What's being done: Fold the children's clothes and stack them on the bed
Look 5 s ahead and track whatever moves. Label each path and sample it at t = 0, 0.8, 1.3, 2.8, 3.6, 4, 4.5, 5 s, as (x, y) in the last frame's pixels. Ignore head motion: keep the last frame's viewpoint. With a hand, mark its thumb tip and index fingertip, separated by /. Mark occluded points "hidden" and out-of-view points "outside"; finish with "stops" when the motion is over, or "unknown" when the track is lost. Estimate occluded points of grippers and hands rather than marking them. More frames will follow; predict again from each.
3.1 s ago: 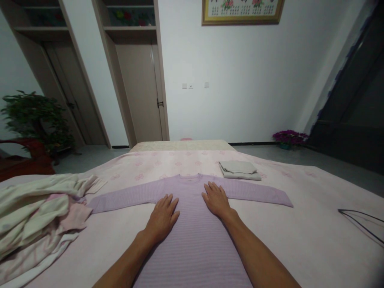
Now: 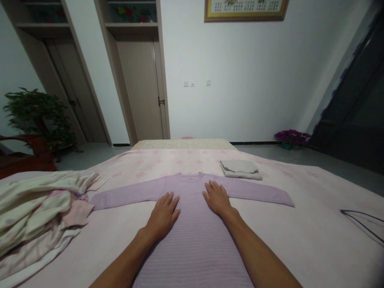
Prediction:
left hand: (179, 210)/(178, 198) (177, 209)/(178, 200) (170, 205)/(168, 194) (122, 192)/(118, 186) (105, 193)/(103, 191) (117, 189)/(113, 190) (162, 202)/(162, 191) (163, 207)/(163, 203)

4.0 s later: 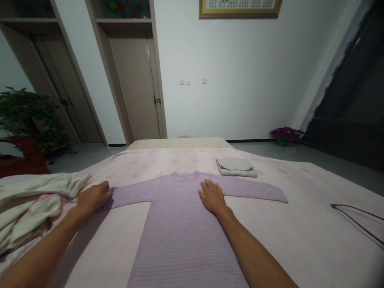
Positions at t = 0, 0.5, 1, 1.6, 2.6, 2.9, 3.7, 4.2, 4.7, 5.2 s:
lilac ribbed long-sleeved shirt: (186, 218) (186, 218) (187, 219) (186, 223) (185, 222) (185, 220) (193, 220) (196, 218) (195, 212) (195, 214)
left hand: (111, 191)/(107, 192) (157, 203)/(158, 191) (158, 207)/(158, 204) (165, 212)/(167, 209) (161, 210)/(164, 207) (148, 222)/(148, 224) (158, 244)/(160, 239) (171, 207)/(171, 210) (172, 179)/(174, 186) (171, 177)/(169, 177)
right hand: (200, 191)/(202, 183) (201, 192)/(202, 184) (201, 192)/(200, 185) (175, 210)/(169, 200) (160, 199)/(159, 211) (172, 185)/(171, 186) (198, 158)/(198, 159) (203, 160)/(203, 162) (183, 235)/(178, 237) (181, 251)/(174, 249)

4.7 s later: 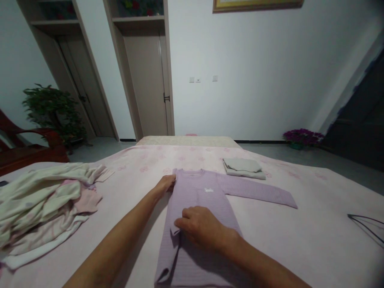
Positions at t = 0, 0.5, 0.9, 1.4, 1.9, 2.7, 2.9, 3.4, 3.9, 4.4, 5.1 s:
left hand: (178, 174)/(180, 182) (177, 173)/(175, 173) (173, 173)/(172, 173) (163, 247)/(166, 253) (166, 273)/(170, 278) (176, 171)/(173, 166) (178, 171)/(175, 166) (176, 172)/(176, 168) (180, 176)/(182, 174) (180, 181)/(180, 176) (168, 214)/(174, 210)
right hand: (187, 227)/(182, 229) (184, 242)/(177, 239) (185, 245)/(176, 241) (188, 234)/(178, 232) (180, 248)/(175, 245) (176, 249)/(179, 249) (170, 251)/(177, 248) (170, 250)/(176, 249) (173, 253)/(175, 254) (170, 257)/(171, 257) (182, 269)/(176, 272)

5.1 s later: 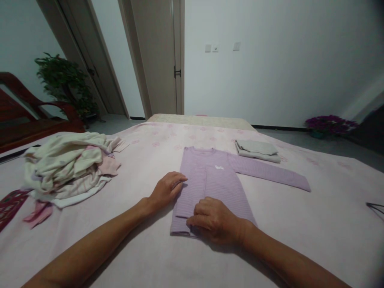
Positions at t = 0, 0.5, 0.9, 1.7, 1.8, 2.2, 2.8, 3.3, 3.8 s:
left hand: (182, 183)/(187, 180) (182, 200)/(185, 201) (186, 222)/(183, 217) (198, 197)/(199, 192) (202, 203)/(205, 188) (203, 215)/(209, 195) (203, 215)/(209, 196) (210, 181)/(211, 175) (206, 163)/(206, 163)
right hand: (195, 225)/(189, 227) (197, 229)/(199, 234) (206, 225)/(198, 226) (220, 201)/(209, 201) (224, 188)/(214, 184) (239, 175)/(238, 168) (297, 175)/(304, 176) (256, 157)/(258, 159) (248, 171)/(242, 166)

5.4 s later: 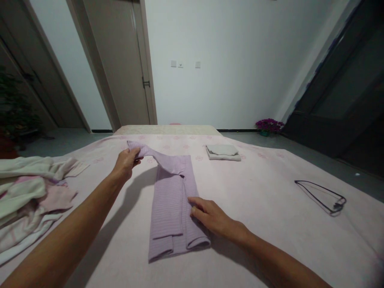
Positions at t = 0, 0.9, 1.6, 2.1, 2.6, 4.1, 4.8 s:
left hand: (141, 149)/(140, 150) (165, 174)/(163, 177) (190, 250)/(193, 244) (188, 244)/(191, 244) (188, 249)/(190, 251) (193, 252)/(193, 255) (167, 201)/(171, 200)

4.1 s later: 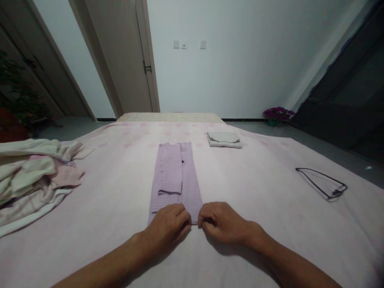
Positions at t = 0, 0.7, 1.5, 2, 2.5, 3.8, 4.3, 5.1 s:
left hand: (188, 225)/(188, 227) (166, 181)/(170, 181) (187, 199)/(193, 198) (190, 199)/(194, 198) (192, 207)/(188, 203) (187, 211)/(184, 211) (193, 219)/(191, 208) (180, 205)/(184, 203)
right hand: (210, 224)/(201, 226) (196, 157)/(191, 153) (188, 147)/(188, 150) (191, 148)/(192, 149) (192, 148)/(191, 147) (191, 149)/(190, 147) (193, 147)/(191, 145) (196, 155)/(195, 158)

